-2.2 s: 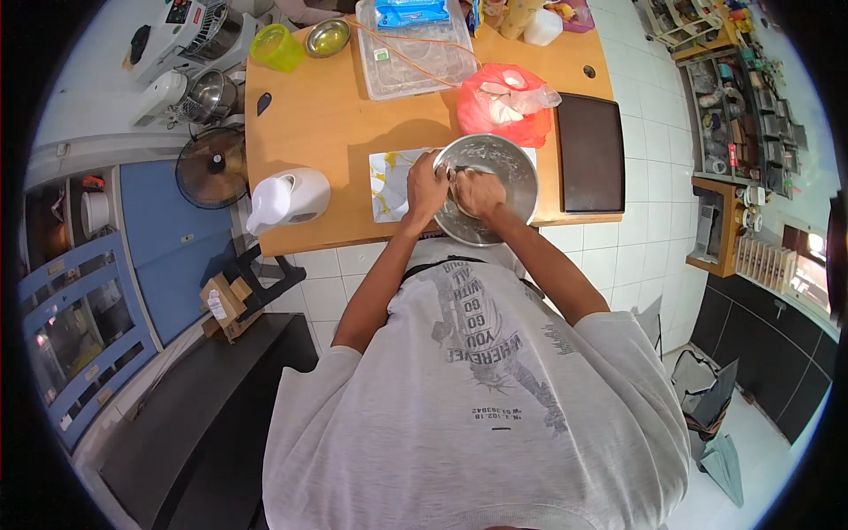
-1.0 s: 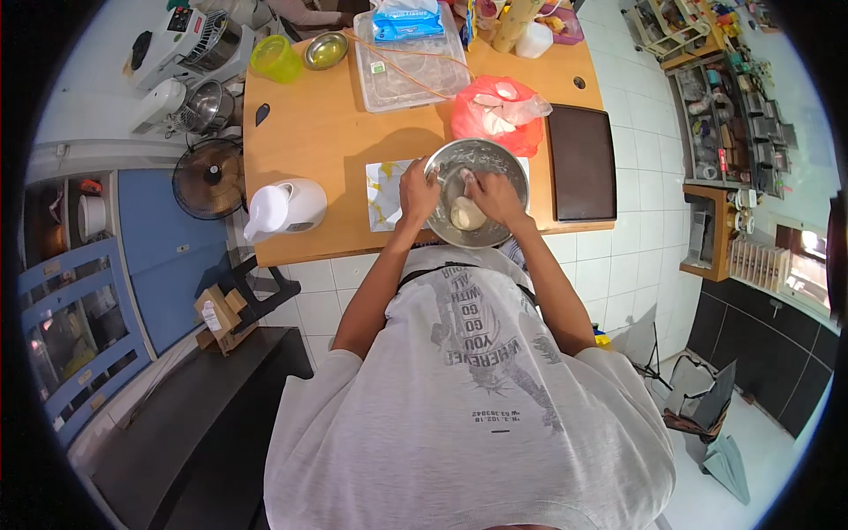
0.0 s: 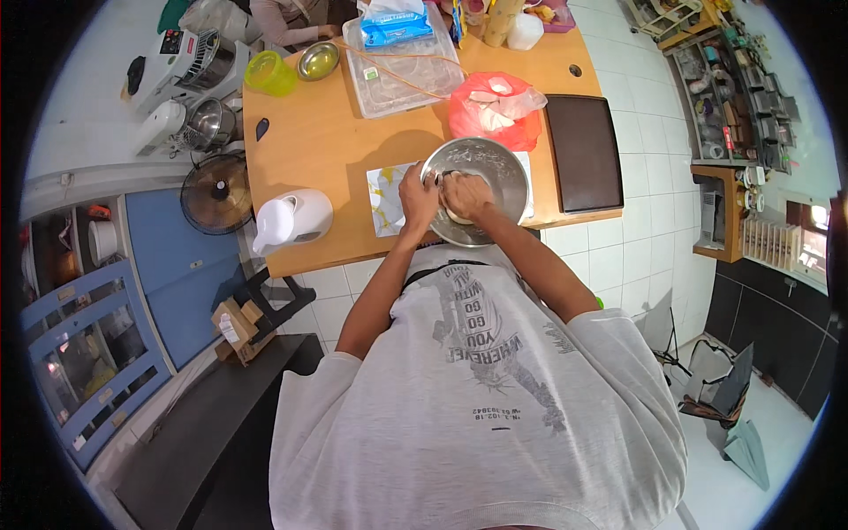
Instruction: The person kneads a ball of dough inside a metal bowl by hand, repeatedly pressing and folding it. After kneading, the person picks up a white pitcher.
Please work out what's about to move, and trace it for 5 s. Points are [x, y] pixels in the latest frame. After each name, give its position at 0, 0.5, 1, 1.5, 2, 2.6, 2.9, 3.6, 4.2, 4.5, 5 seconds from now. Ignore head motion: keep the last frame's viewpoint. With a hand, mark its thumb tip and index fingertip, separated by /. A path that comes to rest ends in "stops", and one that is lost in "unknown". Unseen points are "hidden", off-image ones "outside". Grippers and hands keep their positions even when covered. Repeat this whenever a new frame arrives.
metal mixing bowl: [474, 191] [469, 186] [464, 192] [466, 201] [471, 209] [472, 198] [473, 197] [467, 185] stops
ball of pale dough: [458, 207] [462, 200] [477, 199] [472, 200] [473, 206] [474, 201] [475, 201] [470, 198] [475, 193] [474, 192] [467, 198]
left hand: [432, 173]/[431, 162] [441, 166]/[435, 145] [494, 191]/[483, 192] [489, 179]/[478, 180] [482, 179]/[475, 177] [490, 180]/[477, 182] [469, 205]/[471, 187] [482, 196]/[472, 193] [492, 175]/[482, 177] [468, 157]/[464, 175] [476, 199]/[462, 181]
right hand: [441, 186]/[452, 186] [504, 174]/[504, 159] [514, 180]/[513, 166] [507, 175]/[507, 165] [508, 179]/[505, 168] [513, 172]/[510, 163] [510, 164]/[508, 159] [507, 156]/[507, 151] stops

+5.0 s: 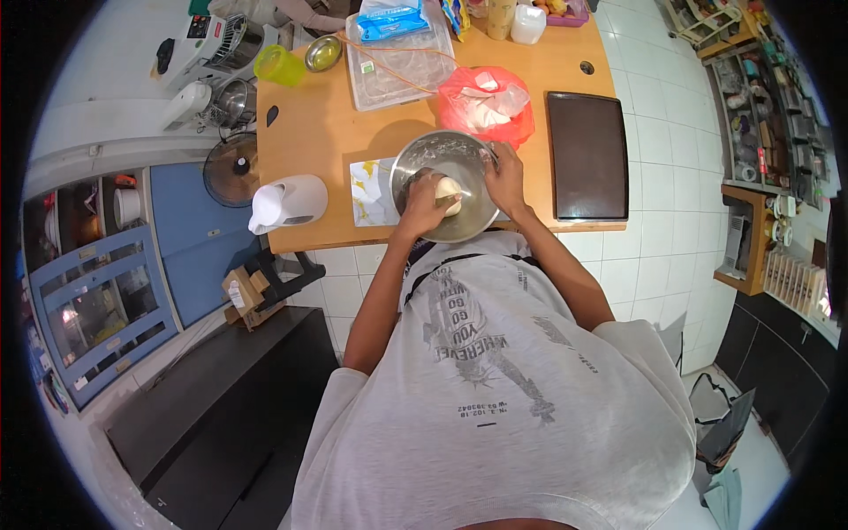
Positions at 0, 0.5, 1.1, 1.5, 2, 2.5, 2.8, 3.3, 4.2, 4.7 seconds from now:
ball of pale dough: [447, 195] [453, 196] [466, 203] [457, 186] [464, 190] [461, 179] [455, 199] [459, 200] [467, 202] [462, 195]
left hand: [456, 196]/[444, 177] [461, 195]/[454, 185] [483, 197]/[472, 195] [450, 161]/[452, 163] [480, 194]/[469, 172] [473, 172]/[468, 169] [457, 198]/[460, 181] [483, 199]/[472, 200] [471, 210]/[475, 185] [464, 183]/[468, 164]

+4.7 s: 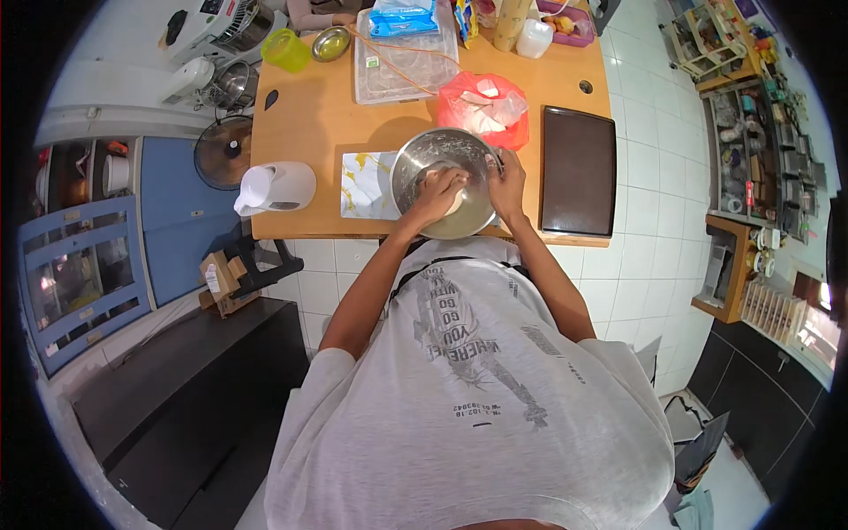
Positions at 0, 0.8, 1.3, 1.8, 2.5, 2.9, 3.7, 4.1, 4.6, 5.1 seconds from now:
left hand: [455, 186]/[462, 168] [473, 173]/[461, 188] [457, 212]/[445, 198] [470, 192]/[455, 198] [468, 216]/[464, 197] [474, 189]/[466, 186] [472, 202]/[460, 190] [470, 194]/[463, 184] [460, 224]/[463, 199] [475, 199]/[471, 184]

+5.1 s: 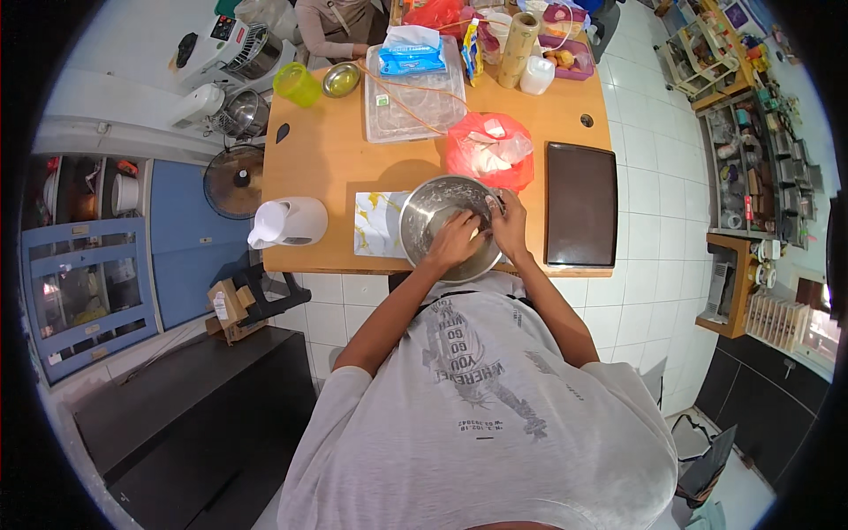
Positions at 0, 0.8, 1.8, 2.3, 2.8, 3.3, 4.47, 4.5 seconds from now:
ball of pale dough: [468, 232] [458, 243] [459, 233] [469, 234] [456, 228] [461, 241] [439, 244] [438, 244]
left hand: [482, 236]/[477, 222] [455, 253]/[463, 233] [464, 245]/[453, 212] [481, 241]/[474, 221] [469, 231]/[466, 218] [468, 248]/[465, 235] [411, 216]/[415, 181] [411, 216]/[415, 181]
right hand: [490, 199]/[491, 193] [487, 201]/[487, 194] [490, 198]/[492, 191] [490, 197]/[491, 191] [488, 199]/[490, 192] [484, 199]/[484, 193] [449, 268]/[439, 241] [448, 269]/[439, 241]

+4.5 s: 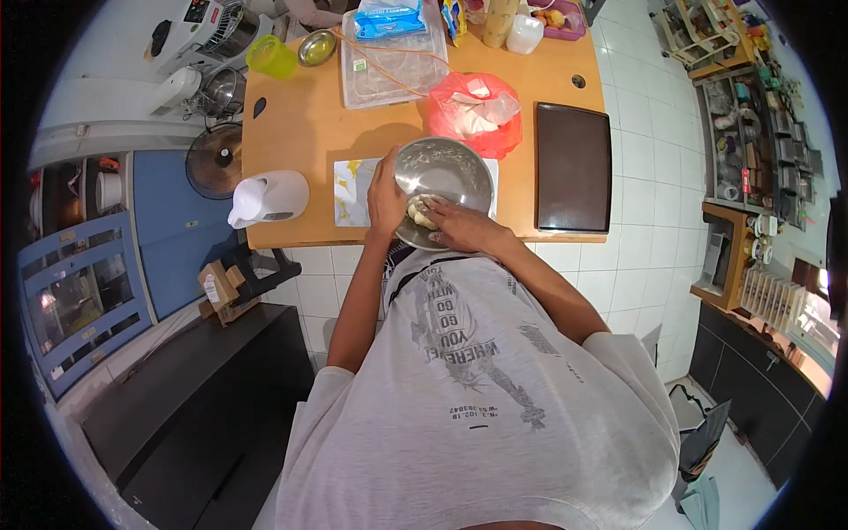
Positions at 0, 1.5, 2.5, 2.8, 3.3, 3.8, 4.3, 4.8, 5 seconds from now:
ball of pale dough: [423, 211] [430, 199] [425, 191] [415, 191] [412, 204] [425, 185] [411, 202] [413, 193] [418, 197]
left hand: [393, 182]/[396, 146] [399, 176]/[405, 147] [394, 162]/[402, 141] stops
right hand: [434, 236]/[423, 207] [389, 221]/[416, 196] [388, 210]/[407, 198] [424, 193]/[442, 175] [415, 214]/[429, 196] [426, 216]/[431, 190] [395, 230]/[408, 207] [403, 206]/[413, 189] [426, 200]/[436, 178]

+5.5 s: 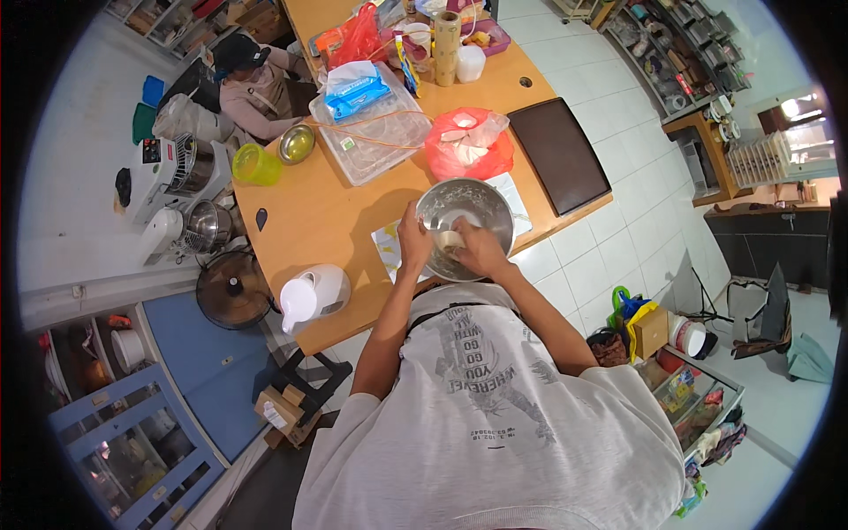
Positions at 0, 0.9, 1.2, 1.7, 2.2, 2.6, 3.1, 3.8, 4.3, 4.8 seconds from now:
right hand: [454, 251]/[456, 229] [447, 266]/[445, 235] [448, 253]/[446, 232] [448, 273]/[449, 251] [452, 279]/[453, 255] [453, 247]/[449, 233] [445, 260]/[443, 233] [446, 273]/[464, 263] [454, 264]/[465, 233] [456, 261]/[458, 231]

